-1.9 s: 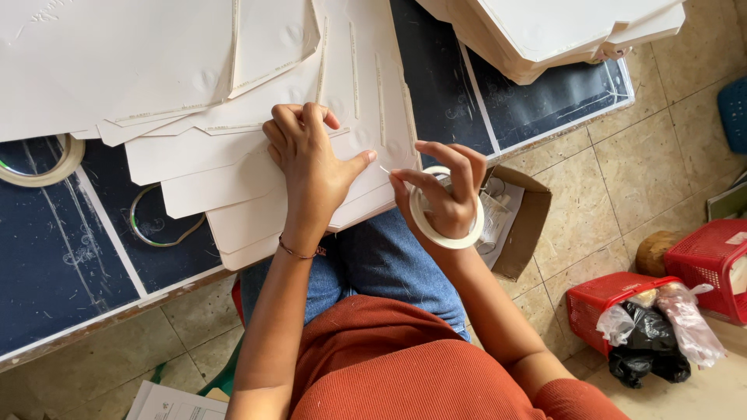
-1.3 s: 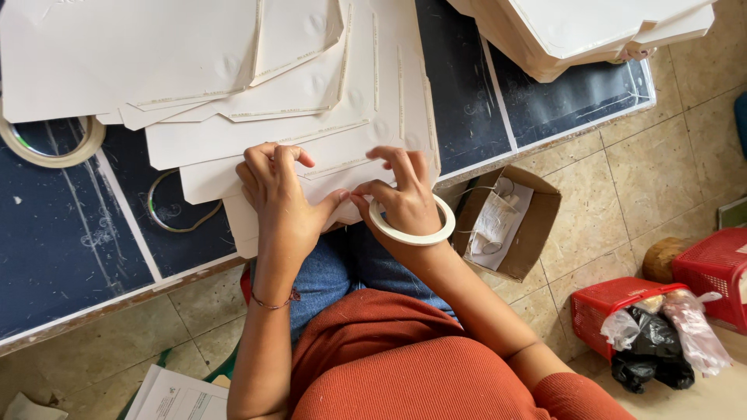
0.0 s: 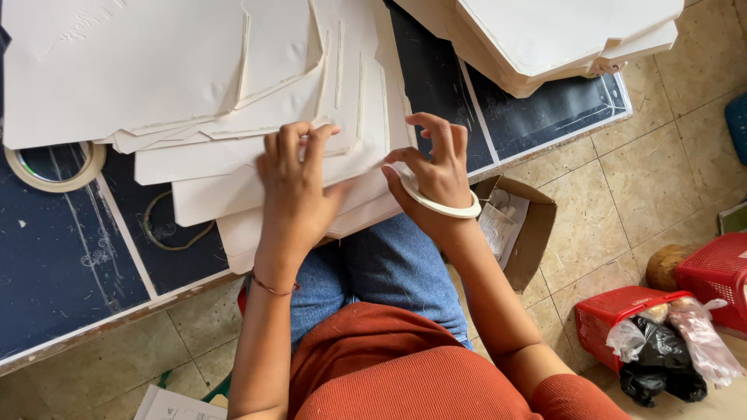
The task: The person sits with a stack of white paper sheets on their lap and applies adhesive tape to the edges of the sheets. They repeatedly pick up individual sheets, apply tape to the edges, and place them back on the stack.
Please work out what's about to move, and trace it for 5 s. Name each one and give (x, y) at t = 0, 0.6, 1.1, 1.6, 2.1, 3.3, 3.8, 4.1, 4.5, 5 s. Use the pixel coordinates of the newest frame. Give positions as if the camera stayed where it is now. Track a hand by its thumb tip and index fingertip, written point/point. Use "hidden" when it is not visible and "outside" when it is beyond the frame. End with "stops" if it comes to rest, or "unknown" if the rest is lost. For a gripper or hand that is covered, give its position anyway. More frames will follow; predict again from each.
thin white tape roll: (440, 194) (443, 197) (402, 234) (465, 203) (475, 190) (442, 185) (418, 177) (414, 172) (419, 175) (409, 210)
fanned stack of white taped paper sheets: (228, 105) (241, 113) (239, 117) (246, 119) (248, 118) (217, 99) (205, 91) (208, 92) (210, 99) (207, 90)
left hand: (349, 178)/(336, 135) (380, 166)/(349, 123) (324, 205)/(291, 152) (333, 214)/(294, 160) (339, 213)/(307, 163) (328, 185)/(328, 136) (286, 146)/(300, 117) (332, 164)/(317, 103) (356, 151)/(325, 104) (307, 141)/(300, 95)
right hand: (386, 163)/(392, 164) (392, 165)/(399, 168) (340, 211)/(349, 208) (403, 171)/(411, 174) (409, 167)/(430, 169) (382, 160)/(389, 157) (365, 149)/(370, 143) (364, 142)/(368, 140) (373, 140)/(376, 140) (350, 176)/(355, 175)

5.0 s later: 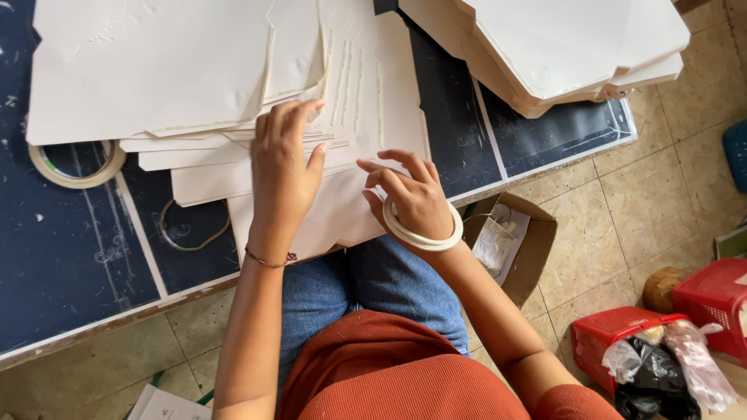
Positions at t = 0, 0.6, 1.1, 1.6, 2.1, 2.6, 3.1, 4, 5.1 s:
thin white tape roll: (423, 223) (411, 218) (378, 220) (378, 246) (358, 203) (417, 184) (435, 175) (455, 219) (486, 226)
fanned stack of white taped paper sheets: (233, 99) (225, 99) (218, 102) (219, 101) (214, 101) (216, 104) (220, 105) (245, 117) (266, 131)
left hand: (324, 152)/(321, 108) (287, 155)/(284, 116) (298, 177)/(269, 139) (303, 171)/(271, 135) (284, 183)/(262, 156) (294, 186)/(264, 157) (321, 173)/(285, 138) (377, 156)/(338, 121) (361, 238)/(333, 189)
right hand: (366, 187)/(371, 186) (351, 190)/(357, 187) (319, 194)/(323, 192) (319, 213)/(330, 208) (304, 184)/(308, 180) (357, 154)/(368, 155) (388, 154)/(395, 152) (410, 171)/(410, 174) (433, 199)/(446, 202)

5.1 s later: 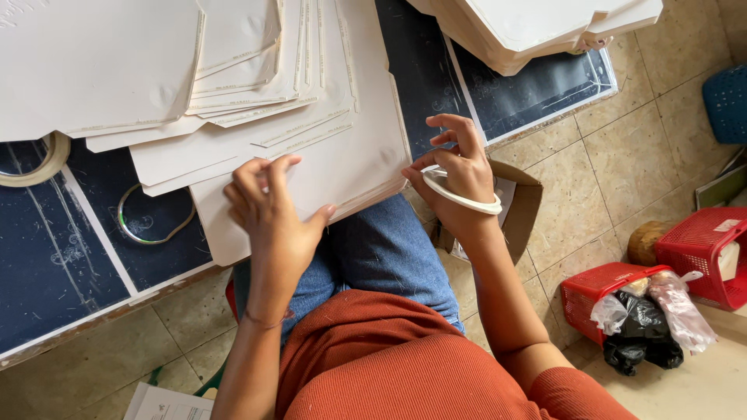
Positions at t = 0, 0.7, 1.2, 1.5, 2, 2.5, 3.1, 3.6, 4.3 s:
thin white tape roll: (461, 190) (425, 186) (432, 197) (418, 221) (405, 226) (456, 196) (427, 188) (432, 202) (396, 225)
fanned stack of white taped paper sheets: (216, 105) (200, 97) (208, 98) (207, 107) (209, 107) (213, 107) (202, 94) (211, 98) (211, 106)
left hand: (334, 214)/(297, 164) (334, 172)/(318, 133) (360, 170)/(327, 131) (342, 176)/(319, 133) (322, 222)/(279, 170) (368, 198)/(335, 144) (345, 171)/(327, 127) (361, 167)/(324, 121) (326, 219)/(283, 172)
right hand: (405, 167)/(419, 168) (366, 161)/(375, 159) (377, 169)/(384, 171) (361, 201)/(366, 200) (344, 205)/(349, 201) (401, 170)/(417, 172) (372, 162)/(380, 161) (382, 172)/(384, 172) (337, 210)/(341, 207)

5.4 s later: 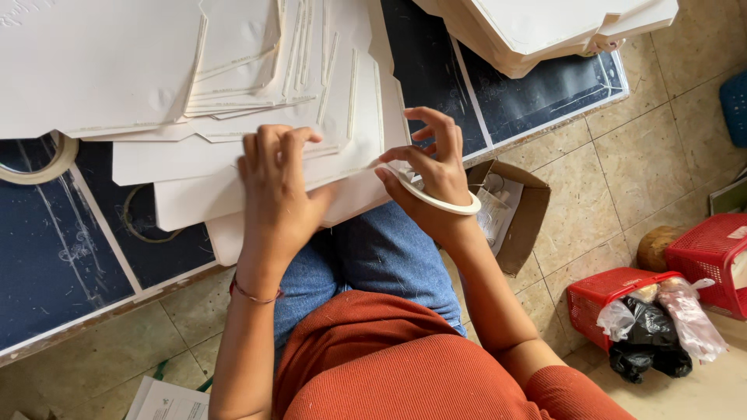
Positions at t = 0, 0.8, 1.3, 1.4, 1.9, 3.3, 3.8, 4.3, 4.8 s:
thin white tape roll: (437, 189) (435, 222) (391, 238) (409, 236) (462, 201) (408, 231) (431, 218) (460, 195) (431, 187)
left hand: (337, 178)/(318, 144) (362, 172)/(328, 128) (326, 223)/(283, 174) (327, 223)/(283, 175) (378, 199)/(344, 149) (337, 192)/(306, 160) (329, 224)/(290, 189) (394, 194)/(368, 157) (354, 182)/(334, 128)
right hand: (379, 165)/(386, 160) (377, 197)/(382, 194) (337, 211)/(350, 216) (357, 202)/(366, 206) (409, 173)/(423, 177) (348, 211)/(353, 210) (371, 192)/(379, 189) (408, 172)/(421, 174) (379, 165)/(386, 165)

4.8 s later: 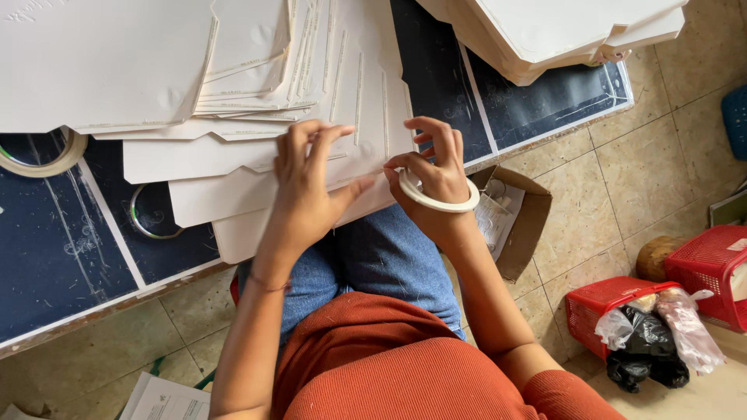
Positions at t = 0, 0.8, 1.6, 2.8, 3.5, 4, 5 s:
thin white tape roll: (439, 190) (420, 225) (472, 198) (443, 194) (398, 234) (481, 205) (448, 195)
left hand: (362, 183)/(345, 129) (341, 192)/(315, 134) (340, 221)/(306, 157) (373, 171)/(344, 119) (323, 224)/(294, 171) (334, 224)/(303, 171) (369, 176)/(346, 127)
right hand: (388, 167)/(394, 167) (361, 210)/(368, 206) (417, 175)/(430, 177) (393, 162)/(396, 164) (340, 219)/(348, 217) (421, 177)/(432, 180) (397, 166)/(404, 165)

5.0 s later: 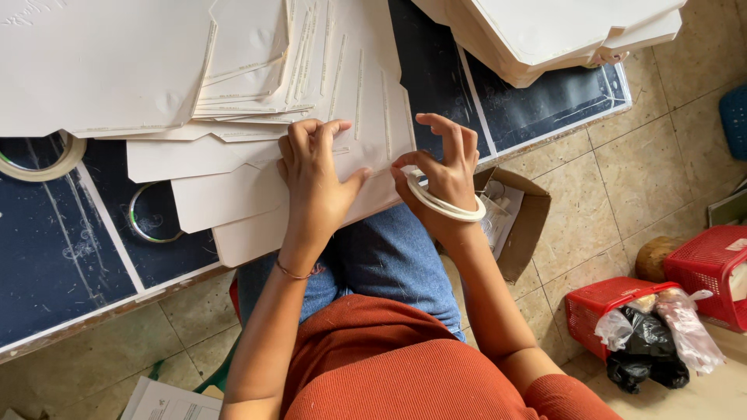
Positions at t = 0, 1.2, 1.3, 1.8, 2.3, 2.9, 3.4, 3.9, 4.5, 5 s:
thin white tape roll: (446, 197) (428, 238) (410, 244) (399, 245) (465, 206) (462, 198) (451, 198) (449, 226) (454, 223) (408, 241)
fanned stack of white taped paper sheets: (228, 99) (223, 112) (218, 110) (226, 108) (231, 108) (224, 90) (219, 99) (224, 105) (222, 106) (218, 116)
left hand: (368, 178)/(344, 129) (354, 177)/(329, 135) (335, 195)/(307, 143) (333, 228)/(294, 172) (344, 225)/(311, 172) (289, 165)/(300, 149) (371, 180)/(343, 134) (381, 180)/(340, 148) (385, 178)/(346, 146) (327, 213)/(292, 172)
right hand: (395, 168)/(402, 167) (373, 208)/(378, 205) (351, 219)/(358, 216) (344, 217)/(356, 223) (409, 183)/(422, 184) (405, 159)/(416, 158) (399, 165)/(405, 162) (404, 184)/(408, 185) (405, 186)/(407, 188) (352, 219)/(358, 218)

